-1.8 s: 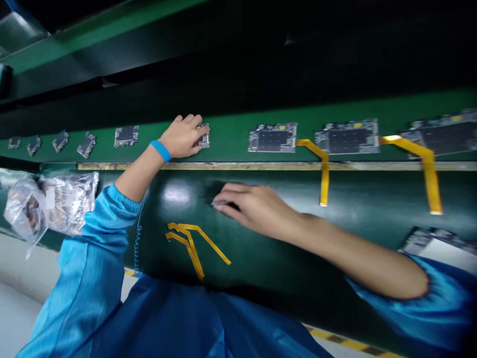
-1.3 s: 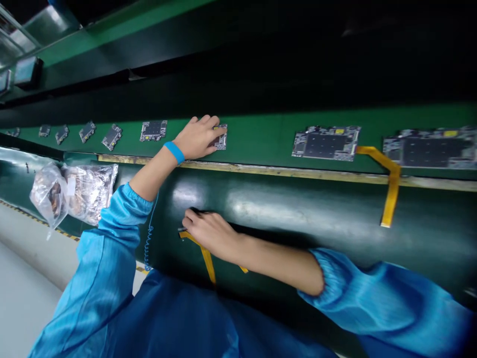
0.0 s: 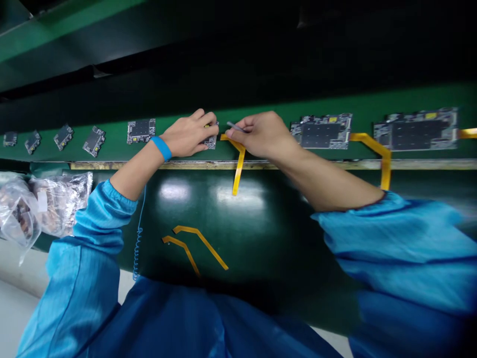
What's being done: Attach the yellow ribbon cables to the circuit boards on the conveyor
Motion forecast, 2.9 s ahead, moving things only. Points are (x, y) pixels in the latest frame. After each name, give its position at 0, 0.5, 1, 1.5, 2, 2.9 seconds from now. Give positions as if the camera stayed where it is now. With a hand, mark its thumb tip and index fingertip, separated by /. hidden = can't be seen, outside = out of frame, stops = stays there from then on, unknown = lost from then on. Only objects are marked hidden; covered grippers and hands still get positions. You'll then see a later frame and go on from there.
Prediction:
yellow ribbon cable: (241, 152) (245, 155) (257, 155) (273, 154) (286, 153) (470, 134)
dark circuit board: (200, 136) (208, 136) (216, 135) (229, 131) (236, 131) (252, 130)
small metal tweezers: (236, 127) (241, 130) (250, 129) (256, 126) (266, 126) (283, 121)
left hand: (210, 151)/(218, 135) (217, 151)/(225, 135) (221, 151)/(232, 135) (233, 158)/(242, 138) (251, 163)/(253, 138) (256, 161)/(266, 141)
right hand: (225, 134)/(228, 138) (232, 136)/(235, 139) (239, 134)/(241, 137) (246, 133)/(249, 137) (256, 127)/(260, 136) (274, 122)/(281, 126)

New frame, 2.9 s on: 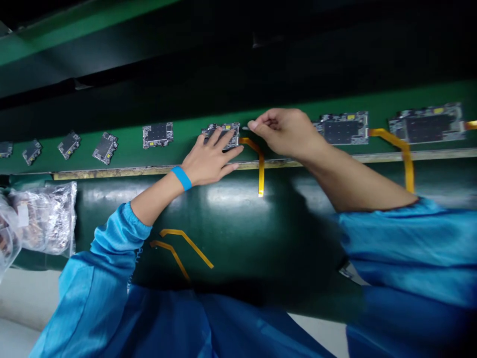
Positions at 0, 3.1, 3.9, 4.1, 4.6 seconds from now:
yellow ribbon cable: (186, 237) (258, 153) (238, 157) (239, 156) (247, 154)
dark circuit board: (221, 136) (320, 109) stops
dark circuit board: (158, 134) (196, 138) (198, 140) (203, 139) (206, 138)
small metal tweezers: (252, 127) (255, 126) (234, 134) (236, 133) (245, 130)
left hand: (233, 164)/(240, 145) (191, 151)/(205, 125) (192, 153)/(211, 140) (195, 152)/(212, 140) (201, 156)/(223, 143)
right hand: (245, 128)/(251, 132) (234, 133)/(240, 135) (218, 140)/(224, 144) (218, 139)/(225, 143) (231, 137)/(235, 141)

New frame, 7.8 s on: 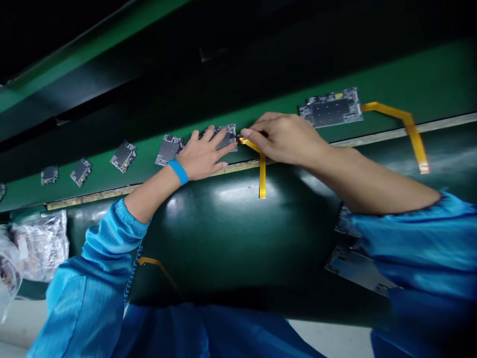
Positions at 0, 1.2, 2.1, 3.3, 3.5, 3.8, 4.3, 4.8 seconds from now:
yellow ribbon cable: (262, 157) (283, 194) (283, 194) hidden hidden hidden hidden hidden
yellow ribbon cable: (160, 265) (160, 265) (160, 265) (160, 265) (160, 265) (160, 265) (160, 265) (173, 287)
dark circuit board: (221, 139) hidden (255, 140) hidden hidden hidden hidden hidden
dark circuit board: (169, 150) (194, 149) (341, 225) hidden hidden hidden (318, 220) (318, 220)
circuit board with silver shield: (124, 155) (137, 162) (269, 268) stops
dark circuit board: (81, 171) (81, 171) (81, 171) (120, 177) (130, 176) (191, 195) (208, 194) (208, 194)
dark circuit board: (49, 175) (49, 175) (49, 175) (81, 181) (80, 185) (95, 211) (118, 227) (117, 232)
small metal tweezers: (250, 134) (222, 147) (311, 171) hidden hidden hidden (176, 238) (159, 263)
left hand: (224, 164)/(235, 142) (159, 165)/(153, 143) (206, 186)/(202, 157) (100, 183)/(102, 160) (102, 186)/(103, 162) (126, 202)/(123, 176) (129, 204)/(149, 193) (137, 224)/(135, 206)
right hand: (241, 133)/(239, 138) (223, 152)/(209, 147) (292, 185)/(268, 163) (141, 172)/(126, 161) (151, 170)/(135, 161) (207, 179)/(182, 178) (176, 240)/(176, 237) (161, 256)/(163, 259)

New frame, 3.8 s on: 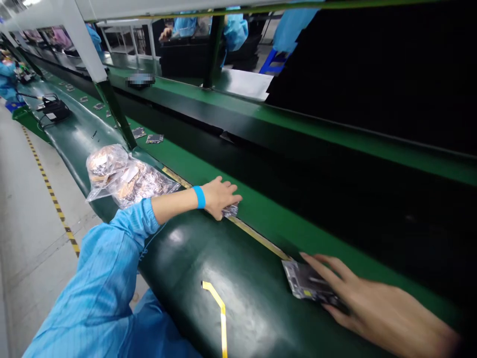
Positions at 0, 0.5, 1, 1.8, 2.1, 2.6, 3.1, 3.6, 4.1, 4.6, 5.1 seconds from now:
yellow ribbon cable: (223, 309) (223, 309) (222, 324) (255, 316) (258, 317) (249, 301) (244, 301) stops
dark circuit board: (312, 282) (344, 307) stops
dark circuit board: (227, 206) (239, 236) (227, 236) (223, 262) (222, 261) (222, 260) (221, 258) (220, 257) (217, 257) stops
small metal tweezers: hidden (241, 288) (201, 284) (249, 285) (245, 283) (243, 273) (238, 273) stops
left hand: (220, 215)/(236, 197) (223, 219)/(243, 229) (209, 236)/(218, 223) (204, 268)/(220, 266) (206, 267)/(219, 266) (206, 267)/(218, 265) (207, 266)/(212, 261) (208, 268)/(209, 263) (205, 268)/(213, 266) stops
right hand: (323, 283)/(293, 255) (245, 291)/(237, 285) (210, 282)/(205, 284) (239, 279)/(236, 286) (238, 279)/(233, 279) (236, 268)/(231, 275) (230, 268)/(227, 274) stops

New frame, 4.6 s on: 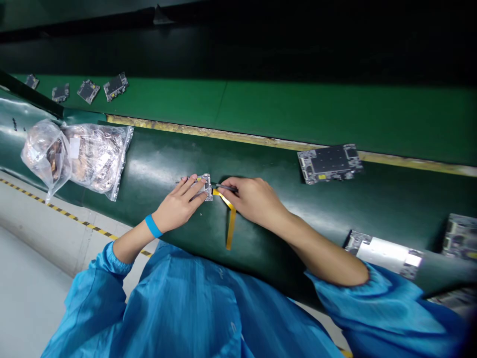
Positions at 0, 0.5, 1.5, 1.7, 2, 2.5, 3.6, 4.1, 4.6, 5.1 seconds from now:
yellow ribbon cable: (233, 210) (231, 210) (230, 209) (230, 209) (231, 215) (232, 214) hidden (304, 105) stops
dark circuit board: (196, 187) (196, 187) (195, 188) (194, 188) (194, 188) (194, 189) hidden (297, 61) stops
small metal tweezers: (226, 187) (226, 186) (224, 187) (223, 187) (223, 189) (222, 190) hidden (277, 158) (236, 205) (236, 211)
clear plastic bag: hidden hidden hidden hidden hidden hidden (56, 173) (50, 167) (171, 205) (188, 203)
bundle of yellow ribbon cables: hidden hidden hidden hidden hidden hidden hidden (50, 167) (167, 202) (183, 201)
left hand: (196, 201)/(206, 194) (196, 203)/(207, 194) (199, 211)/(211, 196) (200, 213)/(212, 196) (201, 214)/(213, 196) (204, 213)/(216, 196) (73, 169)/(78, 165) (64, 176)/(71, 177) (187, 193)/(170, 203) (231, 201)/(209, 207)

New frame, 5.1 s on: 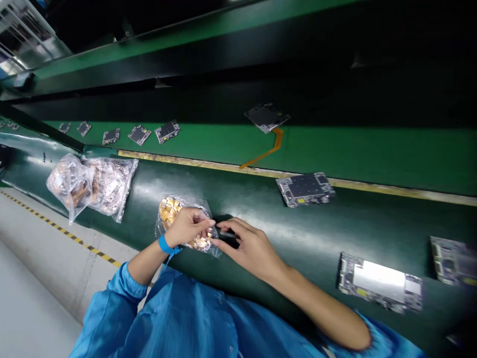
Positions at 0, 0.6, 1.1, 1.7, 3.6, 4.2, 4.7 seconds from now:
clear plastic bag: (186, 225) (188, 228) (187, 228) (187, 224) (195, 220) (204, 229) (185, 233)
bundle of yellow ribbon cables: (183, 223) (183, 224) (183, 224) (182, 220) (193, 217) (202, 224) (222, 256)
left hand: (223, 224)/(207, 230) (227, 226)/(208, 232) (220, 225)/(199, 233) (222, 223)/(203, 234) (184, 218)/(195, 215) (185, 230)/(215, 227) (151, 211)/(172, 200)
right hand: (214, 235)/(214, 230) (214, 233)/(214, 240) (217, 229)/(217, 240) (218, 228)/(219, 239) (196, 243)/(198, 236) (204, 254)/(214, 247) (223, 284)/(235, 272)

